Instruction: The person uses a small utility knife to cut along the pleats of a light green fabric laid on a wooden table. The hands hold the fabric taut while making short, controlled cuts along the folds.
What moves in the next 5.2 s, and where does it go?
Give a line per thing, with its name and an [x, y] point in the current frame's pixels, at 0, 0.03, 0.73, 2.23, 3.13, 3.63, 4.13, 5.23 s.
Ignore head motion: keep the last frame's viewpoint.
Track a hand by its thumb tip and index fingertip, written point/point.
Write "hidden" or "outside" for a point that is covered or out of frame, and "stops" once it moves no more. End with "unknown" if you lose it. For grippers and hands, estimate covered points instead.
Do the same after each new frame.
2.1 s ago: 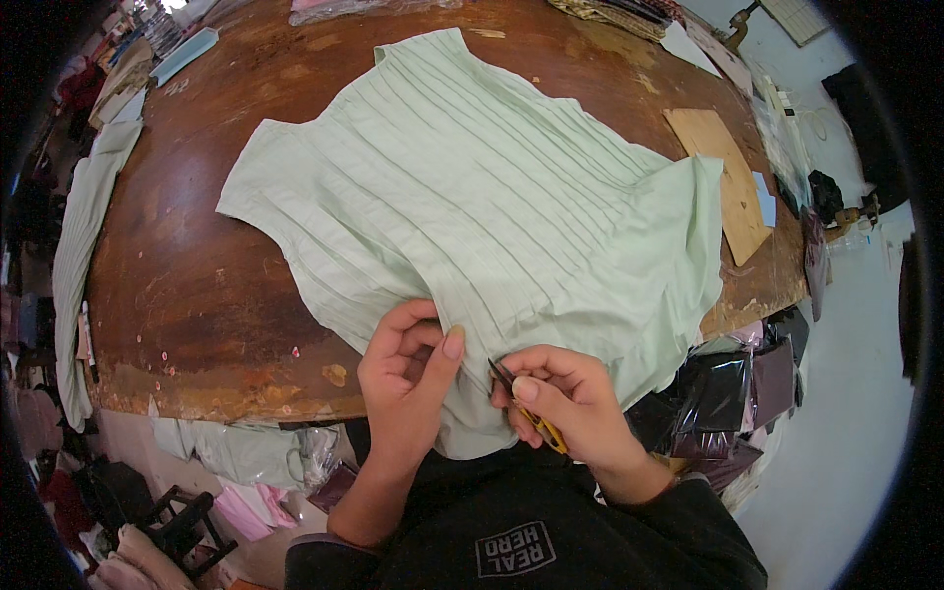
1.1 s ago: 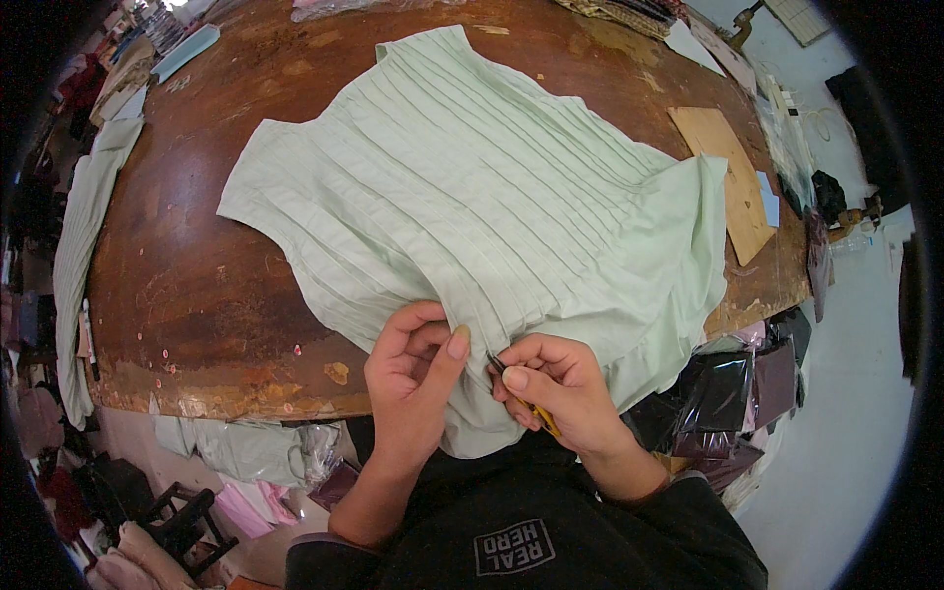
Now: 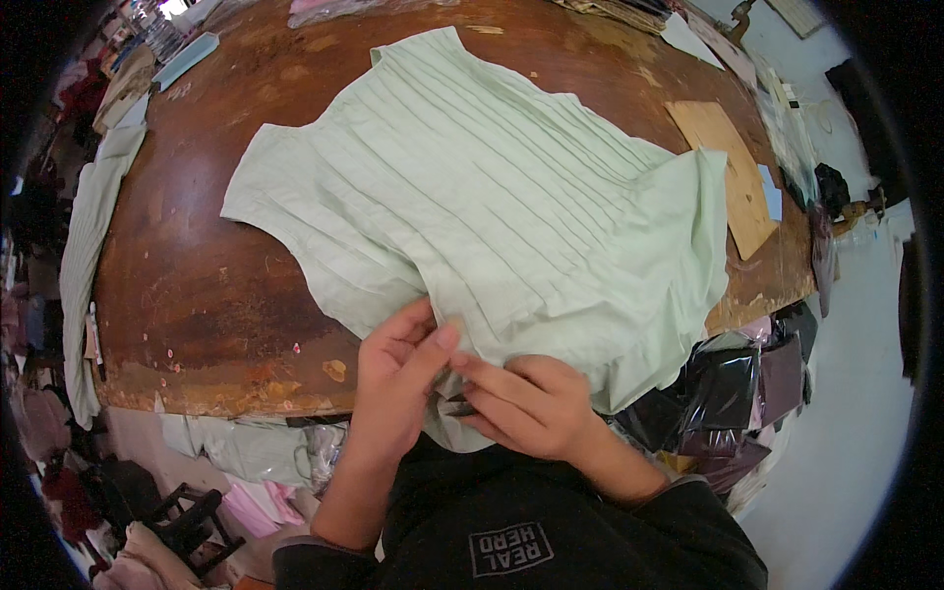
yellow-handled thread snips: [465, 406] [460, 409] [530, 343] [510, 351] [530, 397] [529, 390] stops
left hand: [455, 323]/[458, 302] [458, 324]/[461, 304] [456, 311]/[458, 290] [462, 310]/[468, 282] [455, 320]/[458, 304] [457, 317]/[462, 303] [458, 317]/[463, 299] [474, 317]/[472, 301]
right hand: [474, 408]/[478, 387] [474, 412]/[475, 391] [511, 355]/[529, 322] [504, 358]/[516, 334] [516, 376]/[496, 371] [511, 368]/[495, 363] [503, 364]/[493, 363] [499, 401]/[517, 367]

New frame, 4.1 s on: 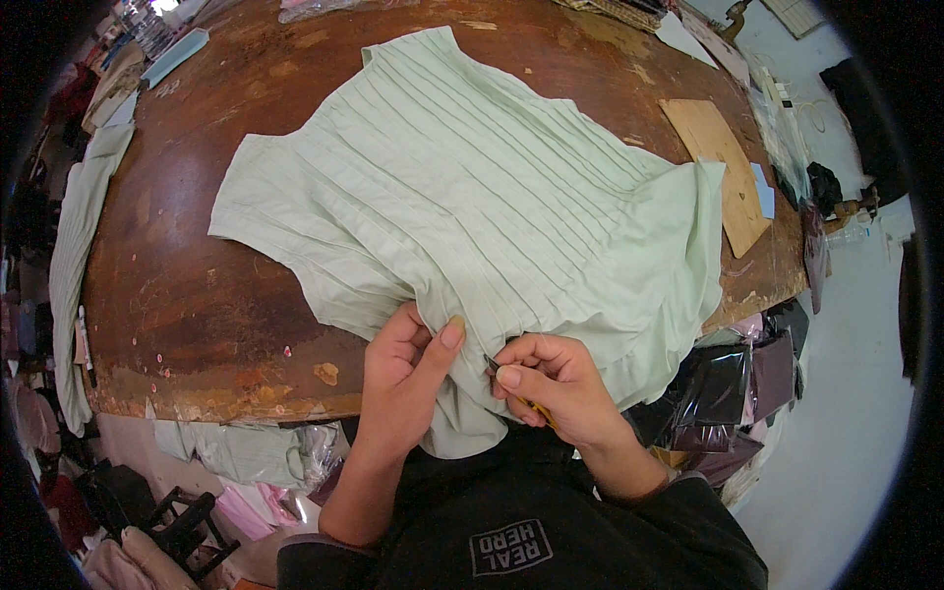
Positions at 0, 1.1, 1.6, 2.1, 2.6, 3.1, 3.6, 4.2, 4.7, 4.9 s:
yellow-handled thread snips: [524, 394] [530, 393] [535, 372] [523, 362] [518, 361] [503, 405] [495, 412] [526, 364] [514, 362] [513, 362]
left hand: [455, 323]/[460, 305] [471, 324]/[468, 307] [463, 324]/[465, 299] [470, 328]/[466, 304] [470, 330]/[470, 306] [465, 328]/[465, 306] [479, 323]/[470, 304] stops
right hand: [501, 371]/[491, 369] [497, 408]/[515, 374] [509, 381]/[525, 348] [508, 367]/[525, 344] [507, 369]/[522, 348] [491, 405]/[506, 384] [487, 410]/[500, 386] [513, 369]/[528, 345] [509, 369]/[520, 349] [509, 370]/[520, 350]

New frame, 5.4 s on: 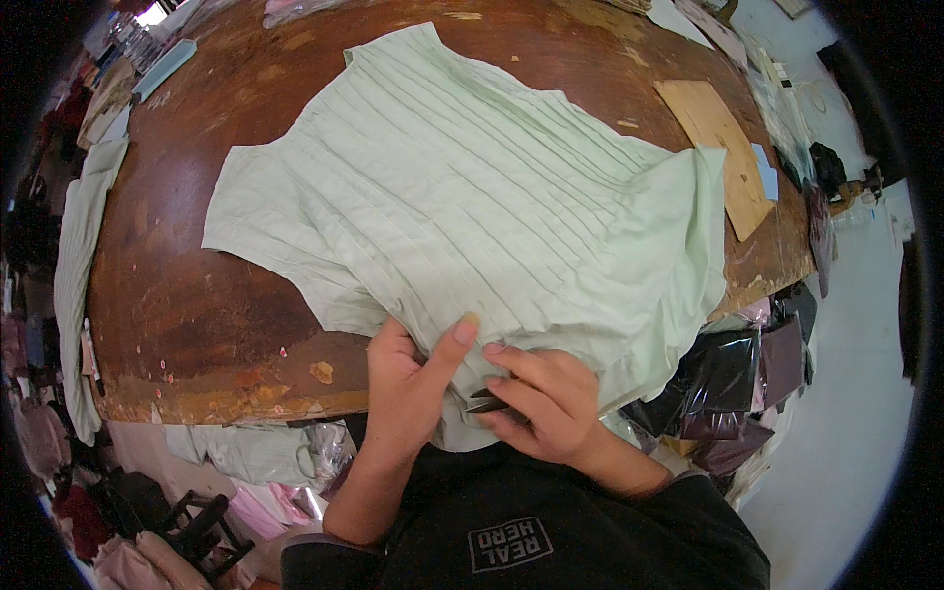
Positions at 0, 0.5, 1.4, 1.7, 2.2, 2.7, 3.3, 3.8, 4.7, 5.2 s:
yellow-handled thread snips: [496, 403] [444, 430] [527, 363] [525, 357] [519, 359] [520, 357] [536, 366] [521, 380] [521, 354] [506, 353]
right hand: [485, 409]/[496, 381] [466, 431]/[456, 415] [510, 372]/[523, 343] [509, 364]/[521, 339] [501, 365]/[514, 342] [501, 361]/[514, 339] [509, 367]/[521, 339] [512, 385]/[504, 362] [510, 361]/[524, 338] [515, 364]/[516, 345]

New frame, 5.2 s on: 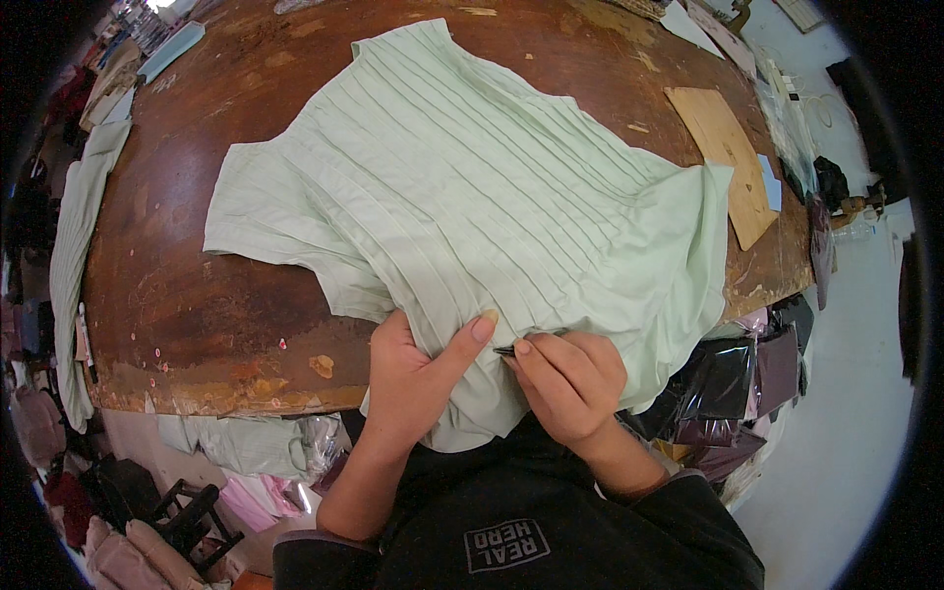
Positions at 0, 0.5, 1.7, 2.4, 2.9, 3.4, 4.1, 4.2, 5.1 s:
yellow-handled thread snips: [510, 353] [510, 351] [538, 352] [530, 360] [528, 364] [527, 368] [539, 399] [541, 404] [535, 396]
right hand: [519, 363]/[522, 345] [515, 361]/[524, 343] [525, 359]/[543, 331] [514, 363]/[530, 338] [510, 370]/[524, 346] [507, 375]/[523, 349] [529, 398]/[523, 369] [532, 396]/[515, 378] [518, 378]/[508, 372]

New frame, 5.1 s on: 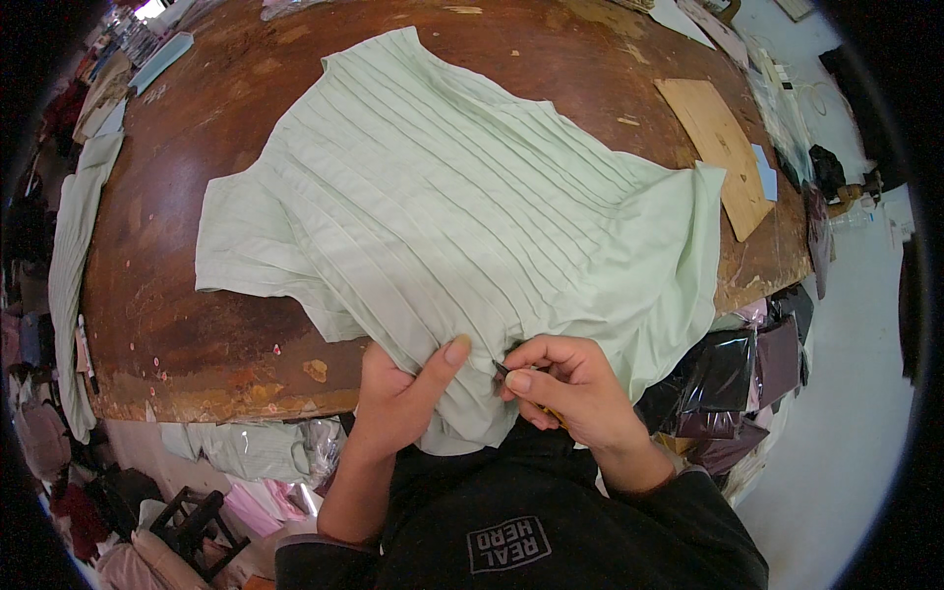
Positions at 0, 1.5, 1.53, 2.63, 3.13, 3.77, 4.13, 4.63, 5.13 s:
light green pleated garment: [462, 236] [474, 242] [475, 241] [498, 222] [489, 222] stops
yellow-handled thread snips: [528, 395] [569, 362] [571, 346] [598, 306] [599, 312] [557, 330] [541, 331] [584, 358] [542, 392]
left hand: [459, 343]/[457, 316] [448, 324]/[444, 285] [446, 325]/[441, 285] [473, 327]/[480, 300] [480, 323]/[493, 296] [490, 334]/[502, 312] [489, 343]/[501, 316] [487, 343]/[502, 320] [493, 348]/[504, 328]
right hand: [510, 378]/[501, 372] [515, 386]/[535, 343] [524, 357]/[545, 320] [558, 283]/[566, 280] [555, 295]/[569, 282] [542, 345]/[550, 304] [535, 346]/[541, 311] [564, 371]/[553, 334] [548, 361]/[505, 376]

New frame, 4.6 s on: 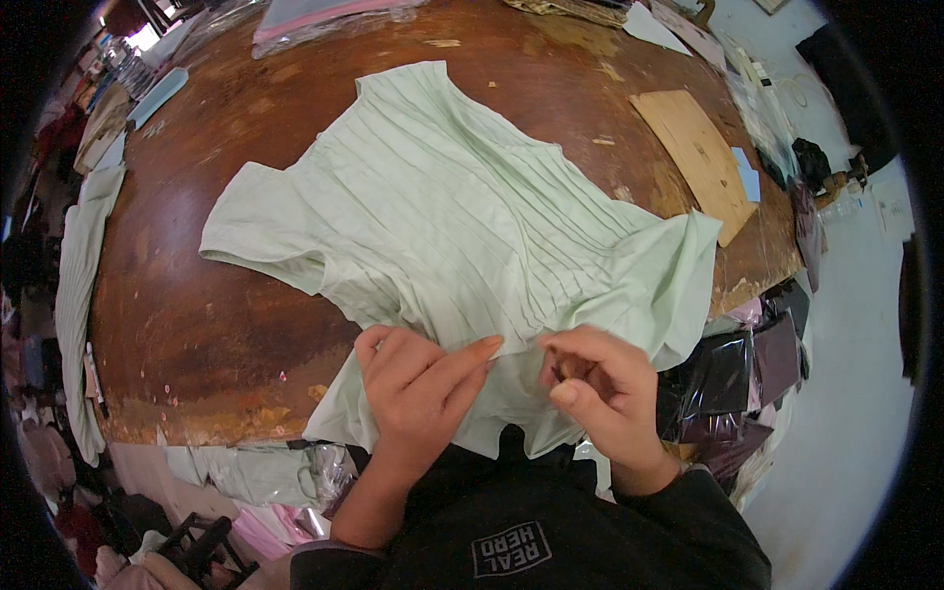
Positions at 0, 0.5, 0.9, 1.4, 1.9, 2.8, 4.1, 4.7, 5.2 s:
light green pleated garment: [469, 258] [472, 255] [472, 255] [473, 255] [476, 252] [486, 249] [471, 260] stops
yellow-handled thread snips: [566, 373] [529, 406] [530, 403] [530, 403] [562, 393] [577, 359] [539, 379] stops
left hand: [478, 363]/[489, 342] [483, 368]/[491, 349] [486, 372]/[493, 354] [489, 375]/[494, 355] [484, 365]/[487, 350] [485, 346]/[488, 334] [486, 372]/[477, 389] stops
right hand: [547, 386]/[536, 352] [532, 377]/[494, 393] [535, 374]/[496, 386] [521, 378]/[494, 383] [541, 410]/[542, 370] [559, 380]/[565, 339] [526, 391]/[539, 361] [529, 387]/[543, 357] [532, 384]/[546, 362]

